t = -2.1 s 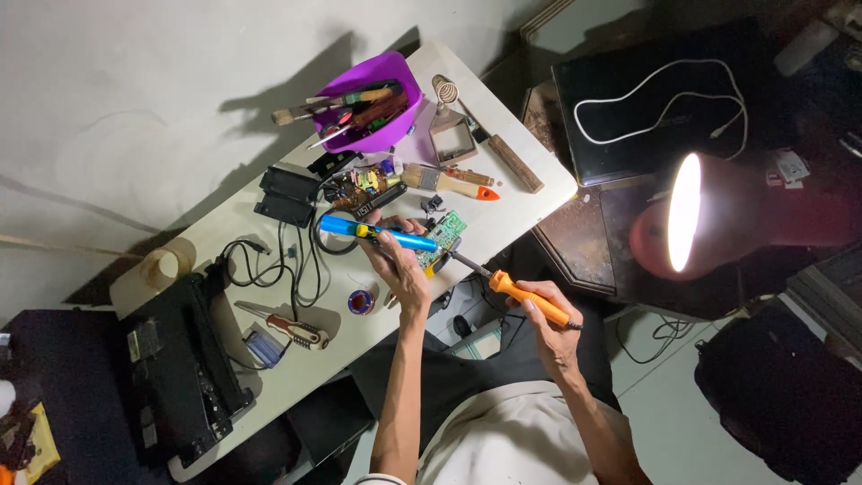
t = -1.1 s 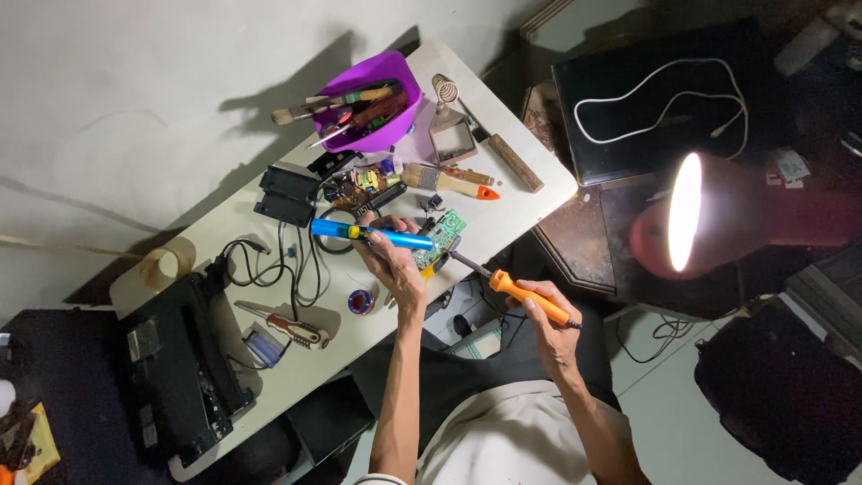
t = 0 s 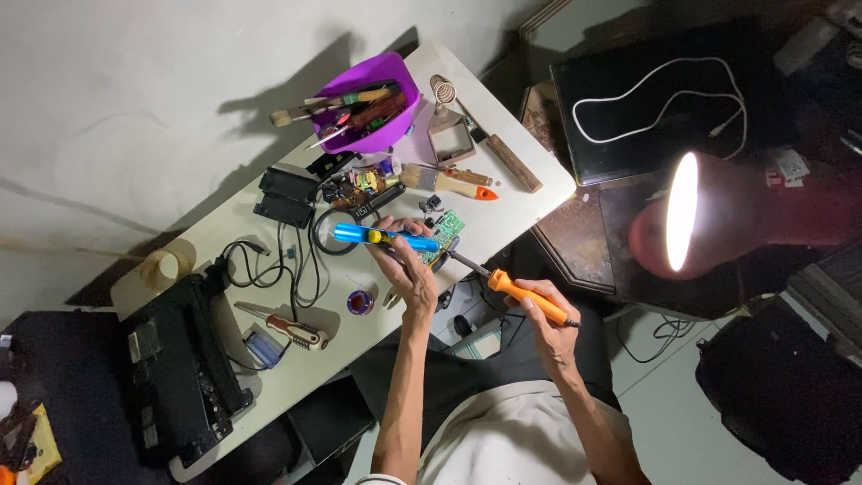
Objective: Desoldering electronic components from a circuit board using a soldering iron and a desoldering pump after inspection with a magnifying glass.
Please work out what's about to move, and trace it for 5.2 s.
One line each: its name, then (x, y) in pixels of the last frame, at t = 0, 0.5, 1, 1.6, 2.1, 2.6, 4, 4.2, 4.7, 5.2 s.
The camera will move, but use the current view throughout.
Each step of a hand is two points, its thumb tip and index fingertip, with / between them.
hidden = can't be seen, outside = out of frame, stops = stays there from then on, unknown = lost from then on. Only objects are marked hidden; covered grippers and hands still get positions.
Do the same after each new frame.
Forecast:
blue desoldering pump: (388, 238) (393, 245) (370, 259) (379, 271) (388, 261) (382, 259) (410, 243) (397, 246) (385, 237) (383, 236)
orange soldering iron: (508, 286) (507, 286) (520, 288) (535, 284) (535, 284) (533, 285) (529, 284) (528, 286) stops
left hand: (403, 237)/(392, 216) (407, 242)/(402, 226) (337, 269)/(372, 262) (317, 264)/(378, 292) (321, 244)/(379, 280) (352, 251)/(366, 236) (435, 251)/(409, 245) (428, 247)/(398, 233) (384, 229)/(370, 202) (376, 232)/(376, 215)
right hand: (523, 300)/(518, 284) (523, 300)/(518, 283) (539, 301)/(531, 283) (563, 302)/(553, 280) (563, 302)/(552, 280) (559, 300)/(549, 279) (555, 301)/(546, 279) (554, 301)/(544, 281) (543, 300)/(536, 281) (541, 299)/(533, 281)

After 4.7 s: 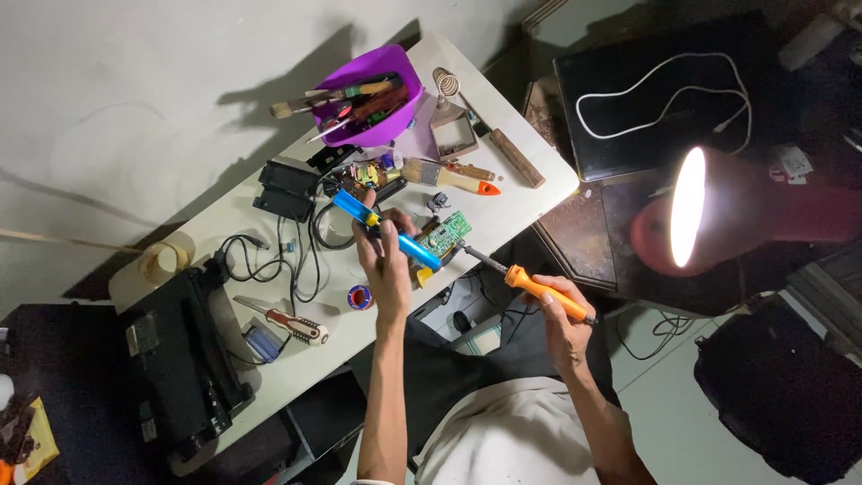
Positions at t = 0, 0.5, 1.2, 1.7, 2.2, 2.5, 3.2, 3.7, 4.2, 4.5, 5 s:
blue desoldering pump: (387, 230) (383, 230) (382, 227) (388, 244) (401, 285) (406, 290) (407, 290) (409, 288) (408, 288) (400, 291) (384, 297)
orange soldering iron: (525, 282) (523, 280) (521, 281) (520, 281) (521, 280) (521, 279) (521, 281) (520, 280) (521, 280) (526, 280) (556, 273)
left hand: (385, 223)/(371, 195) (377, 226)/(377, 209) (369, 226)/(371, 207) (395, 247)/(384, 229) (407, 291)/(390, 280) (414, 295)/(394, 288) (419, 293)/(400, 285) (421, 292)/(404, 283) (416, 291)/(401, 284) (401, 294)/(382, 283) (336, 305)/(388, 306)
right hand: (544, 295)/(537, 276) (542, 294)/(535, 276) (542, 293)/(534, 276) (542, 291)/(534, 274) (543, 289)/(535, 272) (543, 289)/(535, 272) (544, 289)/(535, 272) (543, 288)/(534, 272) (543, 288)/(533, 273) (553, 289)/(541, 273) (587, 285)/(573, 267)

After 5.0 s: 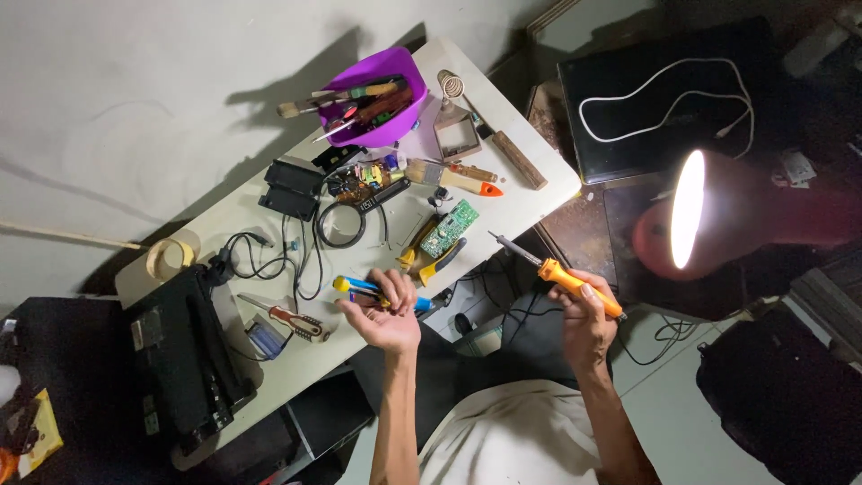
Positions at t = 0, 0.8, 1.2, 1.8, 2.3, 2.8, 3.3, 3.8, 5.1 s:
blue desoldering pump: (387, 295) (401, 271) (401, 231) (420, 233) (408, 229) (406, 233) (402, 233) (413, 238) (418, 233)
orange soldering iron: (558, 275) (563, 274) (562, 273) (557, 271) (560, 270) (558, 270) (555, 271) (544, 279) (476, 313)
yellow and black pliers: (419, 263) (419, 263) (419, 263) (441, 253) (430, 263) (428, 265) (424, 267) (431, 270) (436, 267)
left hand: (339, 302)/(390, 304) (377, 259)/(379, 242) (426, 226)/(410, 229) (447, 241)/(416, 228) (432, 237)/(401, 231) (423, 241)/(398, 238) (418, 243)/(399, 244) (433, 243)/(412, 240) (437, 238)/(418, 236)
right hand: (588, 287)/(574, 270) (593, 285)/(581, 266) (592, 285)/(579, 267) (588, 284)/(575, 266) (592, 284)/(578, 266) (590, 284)/(577, 267) (588, 285)/(574, 267) (576, 288)/(561, 274) (475, 300)/(468, 302)

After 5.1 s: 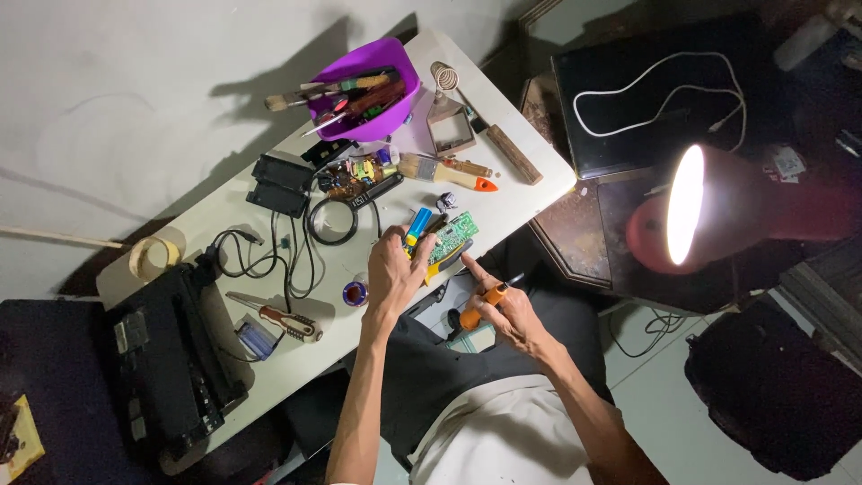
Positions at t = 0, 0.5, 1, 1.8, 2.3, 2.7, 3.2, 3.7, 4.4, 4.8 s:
blue desoldering pump: (414, 233) (414, 231) (372, 226) (383, 215) (388, 215) (392, 219) (388, 222) (394, 222) (403, 228) (404, 231)
orange soldering iron: (474, 314) (475, 308) (496, 304) (534, 274) (534, 276) stops
left hand: (434, 238)/(414, 235) (435, 239)/(416, 238) (403, 222)/(387, 212) (370, 211)/(377, 188) (366, 216)/(377, 189) (377, 220)/(379, 196) (391, 220)/(377, 201) (398, 221)/(382, 202) (419, 228)/(403, 209) (416, 234)/(401, 215)
right hand: (474, 301)/(465, 302) (474, 295)/(464, 291) (517, 282)/(498, 295) (555, 282)/(552, 271) (553, 283)/(550, 270) (549, 283)/(546, 270) stops

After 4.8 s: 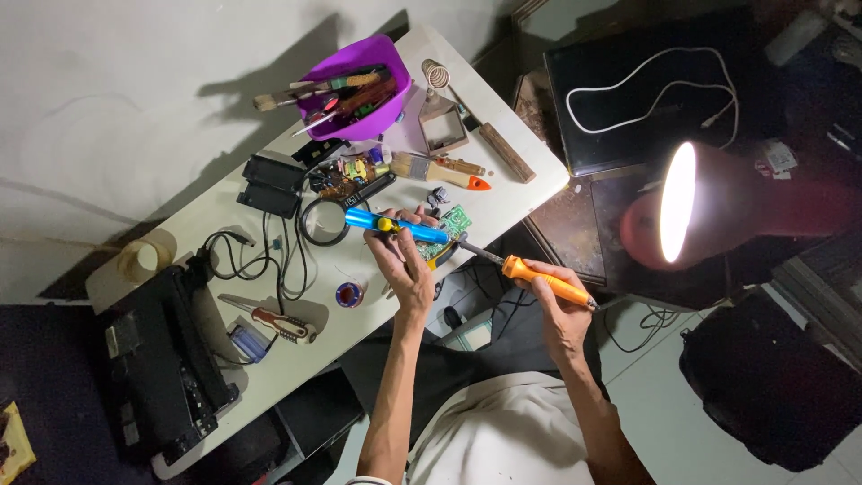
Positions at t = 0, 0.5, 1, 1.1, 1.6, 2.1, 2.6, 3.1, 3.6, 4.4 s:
blue desoldering pump: (397, 228) (394, 231) (376, 251) (370, 260) (378, 272) (383, 259) (384, 225) (387, 246) (397, 259) (404, 220)
orange soldering iron: (523, 272) (522, 272) (538, 272) (543, 271) (540, 274) (538, 272) (533, 272) (522, 276) (500, 273) (544, 273)
left hand: (409, 231)/(394, 211) (403, 235)/(389, 217) (353, 256)/(367, 238) (323, 268)/(368, 266) (314, 259)/(372, 289) (354, 249)/(370, 243) (374, 216)/(364, 200) (368, 237)/(363, 215) (374, 252)/(373, 225) (429, 230)/(409, 222)
right hand: (538, 280)/(537, 267) (538, 280)/(536, 267) (560, 278)/(556, 267) (567, 276)/(562, 266) (565, 279)/(560, 267) (560, 278)/(556, 266) (552, 277)/(549, 265) (510, 299)/(506, 291) (477, 296)/(477, 290) (571, 286)/(546, 268)

